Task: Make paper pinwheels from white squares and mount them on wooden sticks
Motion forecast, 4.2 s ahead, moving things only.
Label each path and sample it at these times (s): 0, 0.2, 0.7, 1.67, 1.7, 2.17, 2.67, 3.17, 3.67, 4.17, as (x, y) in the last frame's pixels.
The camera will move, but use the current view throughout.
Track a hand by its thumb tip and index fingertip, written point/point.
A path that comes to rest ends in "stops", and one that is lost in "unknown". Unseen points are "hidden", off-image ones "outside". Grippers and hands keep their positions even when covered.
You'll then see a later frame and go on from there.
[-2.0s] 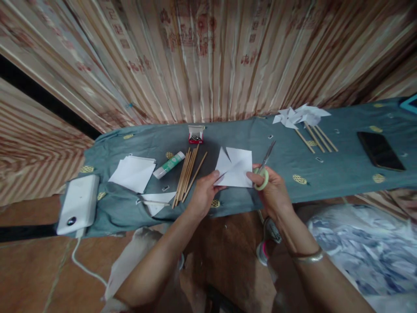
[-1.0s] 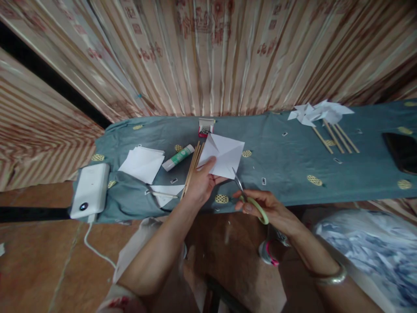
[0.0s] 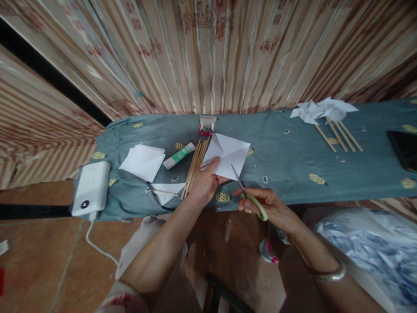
white paper square with diagonal slits: (226, 156) (226, 157) (226, 157) (227, 159) (227, 159) (229, 160) (228, 159) (220, 156) (238, 182) (244, 162)
green-handled scissors: (246, 193) (245, 193) (244, 193) (245, 193) (245, 193) (246, 194) (246, 194) (249, 200) (279, 167) (276, 157)
left hand: (223, 158)/(222, 153) (223, 158)/(222, 153) (222, 158)/(221, 153) (224, 159)/(222, 156) (224, 159)/(222, 156) (227, 161)/(227, 160) (225, 161)/(225, 159) (218, 157)/(216, 152) (237, 180)/(232, 181) (242, 167)/(238, 174)
right hand: (240, 206)/(233, 197) (240, 205)/(234, 198) (239, 208)/(234, 199) (237, 210)/(235, 199) (237, 209)/(235, 198) (238, 207)/(235, 198) (236, 208)/(237, 199) (243, 218)/(241, 209) (262, 179)/(263, 169) (257, 164)/(262, 161)

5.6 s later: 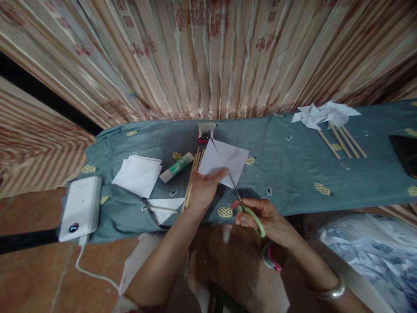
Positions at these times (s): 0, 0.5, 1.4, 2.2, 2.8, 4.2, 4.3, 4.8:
green-handled scissors: (242, 205) (242, 205) (241, 203) (242, 202) (242, 202) (243, 202) (243, 202) (266, 200)
right hand: (236, 219)/(233, 215) (236, 219)/(231, 214) (233, 221)/(232, 211) (233, 217)/(232, 209) (233, 214)/(233, 208) (234, 214)/(234, 208) (234, 214)/(234, 208) (259, 212)/(262, 200)

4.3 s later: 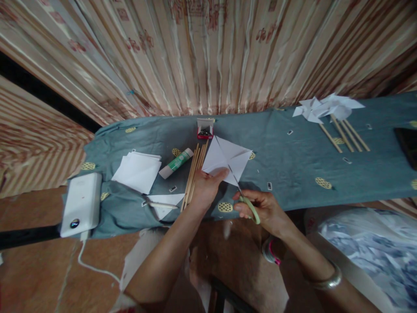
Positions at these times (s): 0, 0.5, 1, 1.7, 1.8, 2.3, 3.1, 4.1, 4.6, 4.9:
white paper square with diagonal slits: (227, 160) (221, 161) (239, 172) (235, 173) stops
green-handled scissors: (242, 197) (265, 194) (274, 171) (268, 166) (268, 166) (266, 167) (264, 160) stops
green and white glue stick: (177, 163) (177, 163) (177, 163) (179, 160) (178, 162) (178, 161) (270, 178) (276, 177) (292, 180) (287, 170)
white glue stick cap: (164, 173) (164, 173) (164, 173) hidden hidden hidden (226, 200) (191, 182) (179, 175) (179, 175)
left hand: (231, 170)/(226, 161) (227, 170)/(221, 159) (238, 184)/(237, 167) (188, 171)/(189, 160) (177, 170)/(178, 157) (174, 171)/(175, 159) (241, 199)/(237, 191) (213, 176)/(211, 162) (240, 193)/(241, 177) (241, 195)/(242, 177)
right hand: (233, 209)/(233, 203) (259, 207)/(262, 194) (274, 178)/(282, 172) (270, 174)/(276, 166) (270, 174)/(275, 168) (273, 172)/(273, 167) (266, 179)/(262, 182) (279, 176)/(272, 173) (295, 178)/(278, 171) (280, 170)/(278, 163)

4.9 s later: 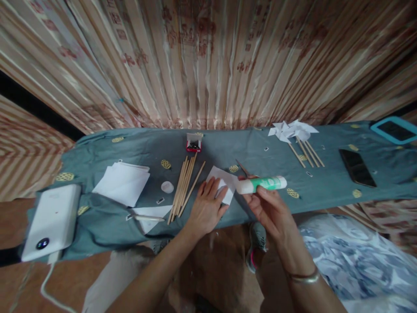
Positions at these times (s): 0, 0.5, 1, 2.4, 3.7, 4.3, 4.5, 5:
green and white glue stick: (262, 184) (241, 170) (237, 173) (247, 176) (229, 174) (231, 174) (230, 173) (232, 176)
right hand: (257, 184)/(255, 178) (230, 173)/(234, 174) (225, 180)/(230, 179) (232, 180)/(236, 173) (220, 184)/(228, 182) (221, 183)/(229, 180) (220, 182)/(227, 178) (223, 186)/(230, 184)

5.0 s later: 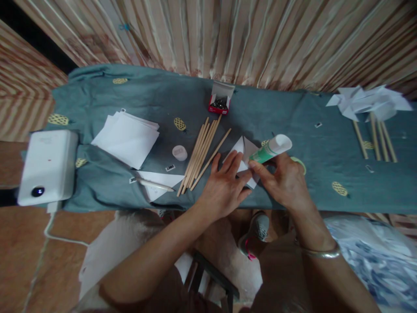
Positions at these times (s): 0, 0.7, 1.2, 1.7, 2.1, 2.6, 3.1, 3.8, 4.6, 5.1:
green and white glue stick: (269, 150) (266, 148) (267, 144) (272, 149) (267, 145) (270, 145) (265, 147) (273, 147) (328, 156) (314, 163)
white glue stick cap: (179, 152) (179, 152) (179, 152) (179, 152) (179, 152) (179, 152) (179, 152) (179, 152) (202, 154) (220, 155)
left hand: (249, 190)/(251, 172) (249, 190)/(251, 173) (250, 190)/(252, 173) (249, 190)/(252, 172) (249, 190)/(252, 172) (249, 190)/(253, 172) (249, 191)/(252, 172) (249, 190)/(253, 171) (206, 156)/(205, 135) (222, 165)/(217, 148)
right hand: (251, 162)/(259, 162) (249, 160)/(255, 159) (249, 156)/(256, 154) (253, 160)/(260, 159) (249, 158)/(255, 157) (252, 156)/(259, 155) (249, 159)/(256, 158) (253, 159)/(259, 159) (316, 157)/(309, 158) (305, 164)/(298, 162)

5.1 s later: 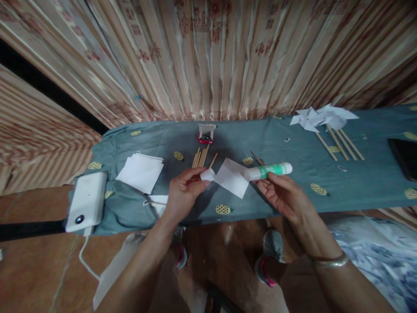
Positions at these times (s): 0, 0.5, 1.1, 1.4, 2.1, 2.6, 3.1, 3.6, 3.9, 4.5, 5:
white paper square with diagonal slits: (233, 177) (233, 177) (233, 177) (233, 177) (233, 177) (236, 176) (236, 176) (235, 176) (233, 183) (229, 184) (229, 185)
green and white glue stick: (268, 171) (259, 174) (255, 177) (246, 180) (186, 165) (183, 162) stops
white glue stick cap: (207, 175) (227, 181) (228, 182) (224, 187) (191, 177) (172, 172) stops
left hand: (209, 182)/(206, 170) (232, 189)/(228, 177) (232, 191)/(228, 178) (228, 194)/(227, 183) (183, 170)/(180, 164) (235, 196)/(235, 190) (234, 195)/(234, 191) (234, 193)/(233, 192) (237, 200)/(237, 202) (233, 206)/(237, 202) (232, 203)/(236, 201)
right hand: (267, 173)/(266, 172) (261, 177)/(260, 177) (257, 180)/(255, 179) (245, 183)/(244, 188) (248, 189)/(242, 182) (248, 191)/(238, 183) (252, 192)/(239, 185) (249, 193)/(239, 185) (242, 199)/(240, 197) (238, 195)/(237, 197) (238, 193)/(237, 195)

